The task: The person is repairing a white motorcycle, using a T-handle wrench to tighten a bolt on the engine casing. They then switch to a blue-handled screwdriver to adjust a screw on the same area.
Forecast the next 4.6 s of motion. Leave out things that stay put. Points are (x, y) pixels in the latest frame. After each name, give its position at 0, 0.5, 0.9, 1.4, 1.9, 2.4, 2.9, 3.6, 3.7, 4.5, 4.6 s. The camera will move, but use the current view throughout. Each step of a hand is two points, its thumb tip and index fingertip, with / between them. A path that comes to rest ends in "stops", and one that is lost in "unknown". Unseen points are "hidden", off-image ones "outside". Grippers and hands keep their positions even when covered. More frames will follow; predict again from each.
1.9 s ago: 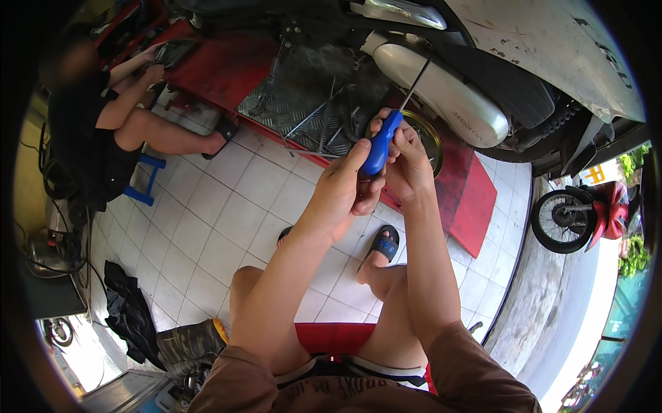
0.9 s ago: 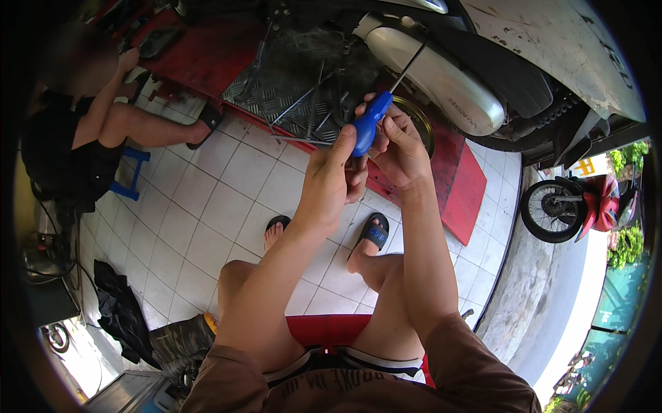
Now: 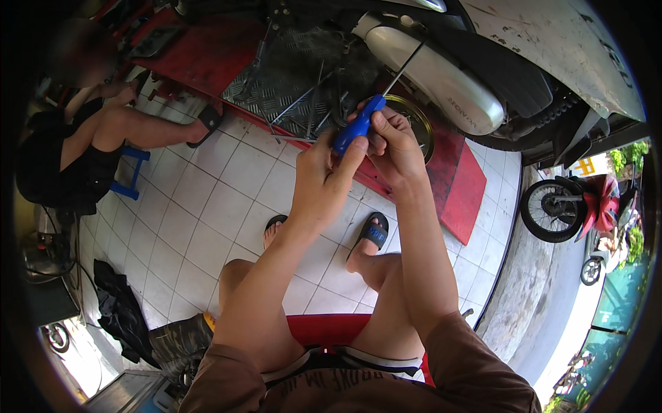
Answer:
left hand: (359, 136)/(354, 155) (343, 124)/(362, 160) (330, 125)/(359, 161) (325, 127)/(354, 164) (330, 127)/(350, 164) (315, 123)/(343, 159) (326, 123)/(353, 162) (362, 147)/(350, 144) (360, 148)/(349, 145) (370, 154)/(351, 127) (372, 156)/(352, 126)
right hand: (377, 112)/(361, 106) (383, 111)/(367, 100) (378, 109)/(362, 100) (365, 122)/(355, 96) (373, 113)/(357, 92) (369, 111)/(352, 93) (373, 110)/(356, 101) (383, 110)/(365, 105) (381, 110)/(365, 106) (386, 114)/(369, 100) (388, 116)/(371, 101)

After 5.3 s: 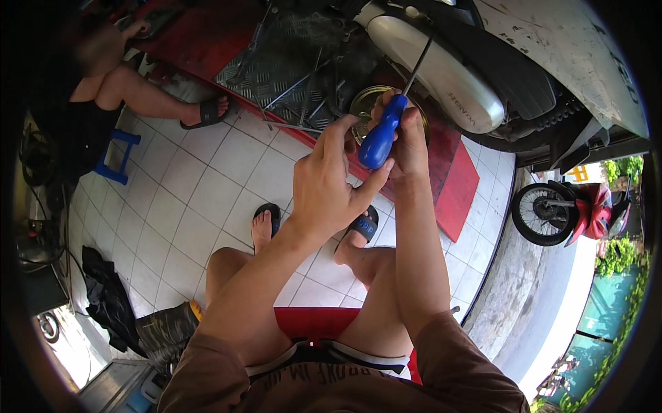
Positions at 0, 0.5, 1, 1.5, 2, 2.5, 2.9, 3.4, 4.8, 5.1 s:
blue-handled screwdriver: (398, 102) (395, 107) (385, 106) (389, 108) (392, 114) (376, 121) (341, 135) (317, 122) (360, 141) (433, 143)
left hand: (385, 157)/(359, 144) (377, 152)/(356, 143) (366, 153)/(353, 142) (364, 148)/(354, 130) (372, 161)/(366, 137) (383, 173)/(377, 179) (374, 175)/(375, 182) (357, 158)/(363, 172) (379, 186)/(370, 196) (421, 203)/(406, 185)
right hand: (409, 114)/(380, 92) (408, 115)/(373, 100) (399, 116)/(373, 97) (398, 119)/(376, 106) (398, 122)/(380, 107) (373, 125)/(365, 120) (442, 76)/(431, 52) (448, 38)/(444, 22) (398, 129)/(381, 129) (443, 127)/(424, 132)

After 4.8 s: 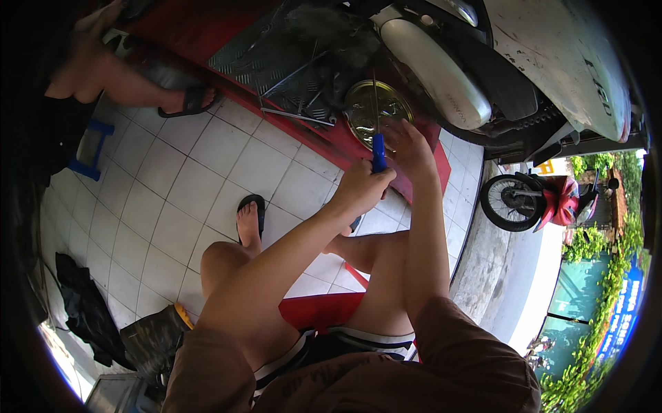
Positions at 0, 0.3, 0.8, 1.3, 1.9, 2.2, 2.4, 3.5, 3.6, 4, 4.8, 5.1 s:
blue-handled screwdriver: (378, 132) (446, 138) (459, 145) (463, 145) (463, 145) (461, 145) (462, 144) (465, 135) (470, 140) (471, 145) (466, 139) (475, 144)
left hand: (395, 174)/(385, 184) (435, 190)/(420, 174) (444, 191)/(434, 167) (447, 196)/(441, 159) (448, 199)/(441, 162) (447, 199)/(439, 163) (450, 198)/(440, 165) (433, 154)/(445, 189) (450, 153)/(442, 184) (450, 163)/(456, 185) (452, 167)/(438, 187) (450, 168)/(450, 204)
right hand: (404, 123)/(387, 122) (454, 125)/(437, 128) (471, 129)/(456, 124) (474, 125)/(456, 117) (476, 126)/(456, 120) (473, 126)/(454, 121) (473, 125)/(454, 121) (464, 154)/(443, 132) (467, 154)/(447, 133) (474, 155)/(451, 132) (465, 145)/(448, 135) (475, 148)/(456, 136)

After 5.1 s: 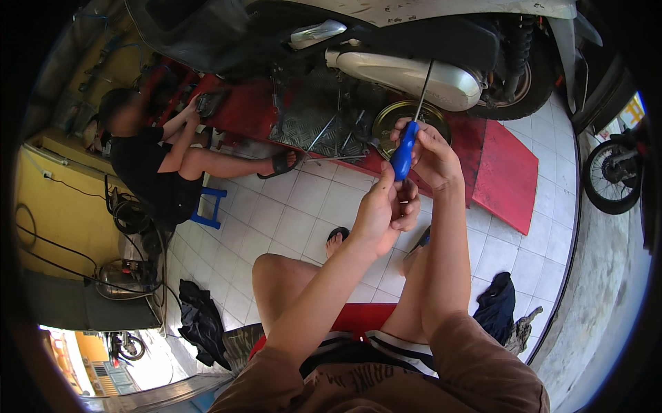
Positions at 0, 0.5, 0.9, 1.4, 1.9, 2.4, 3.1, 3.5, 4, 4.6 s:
left hand: (383, 160)/(409, 194) (392, 165)/(412, 184) (399, 167)/(412, 182) (402, 164)/(418, 175) (398, 168)/(420, 178) (392, 168)/(408, 176) (380, 159)/(400, 158) (398, 168)/(399, 160) (393, 166)/(397, 159) (384, 163)/(392, 157)

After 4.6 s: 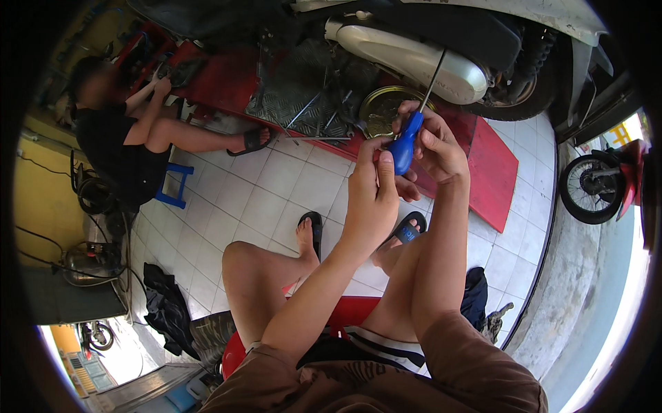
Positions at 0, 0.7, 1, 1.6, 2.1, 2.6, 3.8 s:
blue-handled screwdriver: (417, 117) (436, 120) (431, 116) (426, 118) (420, 123) (432, 123) (442, 128)
left hand: (392, 151)/(396, 144) (428, 165)/(421, 151) (424, 165)/(418, 153) (416, 157)/(409, 143) (423, 169)/(404, 144) (423, 163)/(423, 165) (439, 161)/(449, 168)
right hand: (424, 125)/(405, 117) (454, 131)/(424, 117) (445, 132)/(419, 115) (439, 123)/(414, 111) (429, 123)/(422, 112) (436, 130)/(416, 109) (446, 77)/(454, 63)

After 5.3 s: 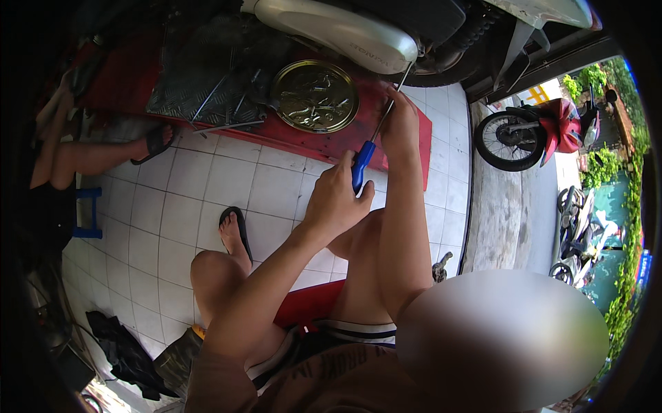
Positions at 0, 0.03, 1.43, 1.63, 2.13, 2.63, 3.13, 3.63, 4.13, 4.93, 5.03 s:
blue-handled screwdriver: (375, 134) (379, 131) (421, 115) (425, 113) (426, 114) (427, 114) (424, 113) (426, 114) (441, 115) (429, 113) (430, 112)
left hand: (368, 179)/(356, 161) (370, 181)/(358, 156) (420, 181)/(406, 148) (422, 180)/(409, 146) (423, 183)/(410, 148) (423, 182)/(410, 149) (422, 183)/(409, 151) (423, 176)/(404, 178) (421, 160)/(445, 181) (428, 157)/(409, 172) (429, 158)/(410, 173)
right hand: (393, 87)/(378, 82) (398, 86)/(384, 80) (419, 106)/(407, 117) (424, 104)/(410, 115) (423, 107)/(411, 120) (425, 107)/(412, 119) (421, 107)/(409, 121) (431, 119)/(408, 113) (456, 132)/(426, 116) (427, 125)/(409, 120) (428, 123)/(409, 118)

